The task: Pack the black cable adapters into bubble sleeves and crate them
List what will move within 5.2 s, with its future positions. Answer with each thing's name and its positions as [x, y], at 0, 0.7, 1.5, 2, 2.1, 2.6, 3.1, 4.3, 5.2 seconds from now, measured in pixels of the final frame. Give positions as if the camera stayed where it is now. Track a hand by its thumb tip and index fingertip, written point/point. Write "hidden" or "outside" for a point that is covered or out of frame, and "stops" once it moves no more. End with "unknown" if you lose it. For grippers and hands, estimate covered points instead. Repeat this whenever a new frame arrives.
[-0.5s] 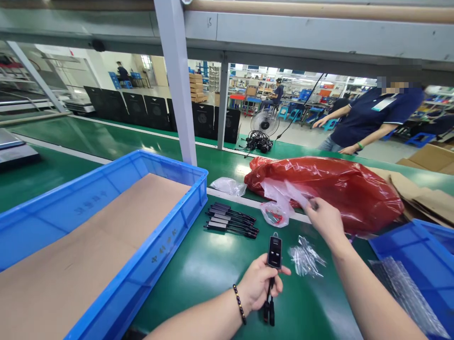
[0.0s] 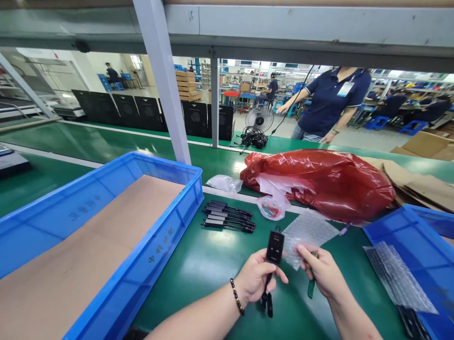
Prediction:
black cable adapter: [274, 256] [279, 265] [284, 271] [275, 274] [281, 275] [390, 284] hidden hidden hidden
black cable adapter: [221, 226] [221, 226] [221, 226] [221, 226] [221, 226] [221, 226] [221, 226] [229, 229] [266, 256]
bubble wrap sleeve: [306, 235] [298, 230] [292, 255] [276, 261] [281, 261] [382, 266] hidden hidden hidden
green utility knife: [312, 281] [320, 284] [323, 294] [384, 304] [400, 307] outside hidden hidden hidden
left hand: [279, 267]/[283, 256] [283, 270]/[279, 243] [290, 283]/[291, 263] [288, 276]/[288, 265] [291, 280]/[292, 268] [292, 283]/[291, 279] [292, 284]/[291, 282] [285, 276]/[284, 281] [257, 237]/[268, 243]
right hand: [296, 242]/[299, 254] [294, 250]/[304, 267] [291, 264]/[295, 279] [278, 261]/[276, 272] [286, 262]/[288, 277] [382, 265]/[380, 268] unknown

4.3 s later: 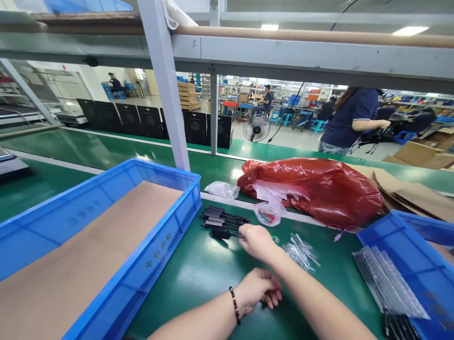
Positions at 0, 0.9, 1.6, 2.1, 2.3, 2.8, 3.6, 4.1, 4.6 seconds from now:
black cable adapter: [226, 235] [262, 261] [270, 275] [269, 275] [267, 272] [267, 260] [269, 264] [277, 269] [278, 270]
bubble wrap sleeve: hidden hidden hidden hidden hidden hidden [298, 232] [305, 241] [293, 246]
green utility knife: hidden hidden hidden hidden hidden [330, 245] [319, 263] [309, 279] [316, 293]
clear film strip: hidden hidden hidden hidden [287, 265] [293, 219] hidden hidden hidden
left hand: [281, 282]/[280, 287] [253, 243]/[265, 249] [265, 255]/[271, 266] [266, 255]/[272, 265] [263, 253]/[268, 265] [274, 271]/[270, 263] [274, 276]/[278, 262] [278, 281]/[283, 275] [280, 277]/[275, 251]
right hand: [245, 238]/[244, 239] [273, 284]/[280, 285] [281, 258]/[283, 270] [278, 257]/[285, 274] [287, 255]/[293, 275] [293, 221]/[295, 221] [321, 221]/[323, 222] [303, 241]/[307, 255] [289, 262]/[297, 276]

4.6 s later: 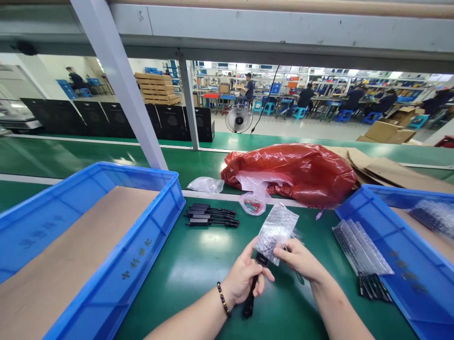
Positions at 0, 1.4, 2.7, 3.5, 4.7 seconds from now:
black cable adapter: [262, 259] [262, 278] [351, 259] hidden hidden
black cable adapter: [206, 223] [206, 223] [206, 223] [223, 230] [256, 262]
bubble wrap sleeve: [276, 232] [266, 267] [345, 247] hidden hidden
green utility knife: [298, 274] hidden [400, 264] hidden hidden
left hand: [265, 265]/[261, 239] [273, 279]/[272, 271] [272, 272]/[271, 272] [260, 255]/[260, 260] [251, 246]/[259, 254]
right hand: [272, 249]/[281, 260] [264, 245]/[271, 257] [332, 222]/[342, 226] [239, 230]/[242, 237] [265, 245]/[268, 254]

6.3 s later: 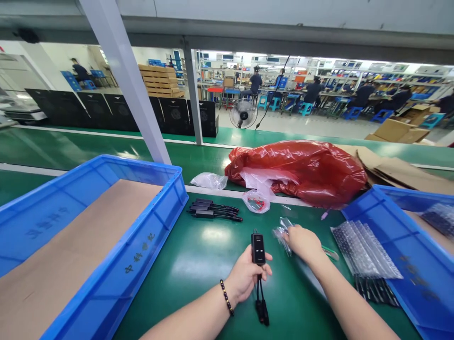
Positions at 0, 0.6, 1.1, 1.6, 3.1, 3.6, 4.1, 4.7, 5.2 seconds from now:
black cable adapter: [259, 257] [255, 247] [255, 248] [256, 248] [278, 258] [264, 268] [316, 261] [355, 264] hidden
bubble wrap sleeve: hidden hidden [294, 205] [280, 231] [279, 240] [266, 258] [315, 246] [348, 248] hidden
green utility knife: [328, 252] hidden hidden [297, 271] hidden hidden hidden [418, 274] hidden
left hand: [269, 266]/[264, 252] [262, 254]/[260, 248] [261, 257]/[264, 245] [262, 256]/[267, 245] [280, 266]/[266, 243] [274, 268]/[275, 261] [274, 269]/[272, 264] [275, 272]/[274, 269] [278, 288]/[277, 298]
right hand: [285, 232]/[291, 236] [280, 180]/[282, 177] [311, 194]/[312, 195] [282, 234]/[283, 240] [278, 249]/[287, 257] [269, 252]/[269, 260] [312, 237]/[316, 248] [340, 230]/[351, 235] [225, 217]/[225, 217]

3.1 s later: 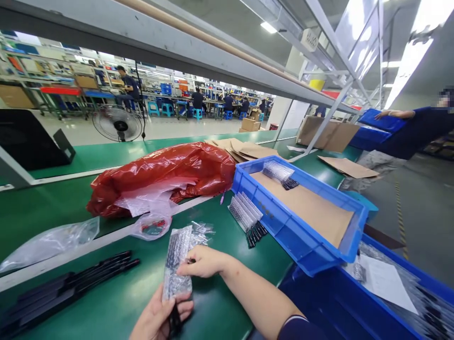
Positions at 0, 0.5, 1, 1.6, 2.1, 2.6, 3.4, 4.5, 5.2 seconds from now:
black cable adapter: [175, 288] [161, 318] [217, 252] [243, 229] hidden hidden hidden hidden hidden
black cable adapter: [57, 312] [57, 312] [57, 312] [57, 312] [52, 317] [111, 300] [150, 310] [159, 313] [149, 299]
bubble wrap sleeve: [178, 263] [165, 299] [213, 239] [237, 220] hidden hidden hidden hidden hidden
left hand: [179, 295]/[172, 274] [173, 304]/[178, 290] [174, 305]/[176, 296] [176, 307]/[180, 300] [178, 327]/[185, 335] [120, 307]/[135, 290] [130, 296]/[157, 285] [144, 295]/[163, 296] [158, 301]/[157, 295]
right hand: [177, 275]/[191, 273] [164, 290]/[172, 295] [209, 233]/[216, 239] [229, 211]/[236, 209] [93, 292]/[98, 289] [135, 291]/[148, 290] [171, 284]/[176, 281] [162, 283]/[178, 294] [177, 214]/[179, 212]

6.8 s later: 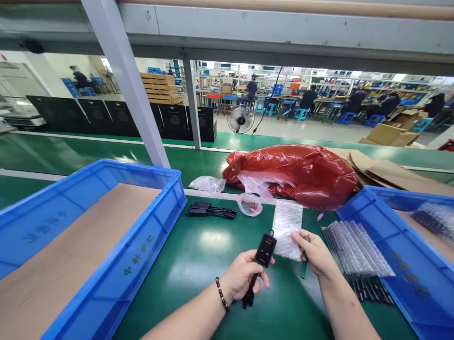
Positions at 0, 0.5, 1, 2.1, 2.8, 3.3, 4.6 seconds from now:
black cable adapter: [263, 258] [267, 265] [262, 261] [269, 267] [339, 259] hidden hidden
bubble wrap sleeve: [287, 230] [277, 234] [269, 242] [269, 254] [335, 244] hidden hidden
green utility knife: [304, 265] [294, 264] [293, 274] hidden [393, 270] [308, 281] [316, 287]
stack of bubble-sleeved adapters: [358, 258] [358, 258] [358, 258] [358, 258] [358, 258] [358, 258] [332, 248]
left hand: [266, 271]/[271, 264] [272, 274]/[274, 253] [268, 261]/[268, 258] [272, 269]/[271, 260] [273, 272]/[272, 271] [271, 266]/[271, 268] [269, 265]/[268, 262]
right hand: [290, 233]/[293, 243] [281, 236]/[286, 249] [274, 244]/[284, 258] [274, 251]/[280, 266] [336, 240]/[339, 241] [296, 250]/[306, 250] [316, 240]/[331, 211]

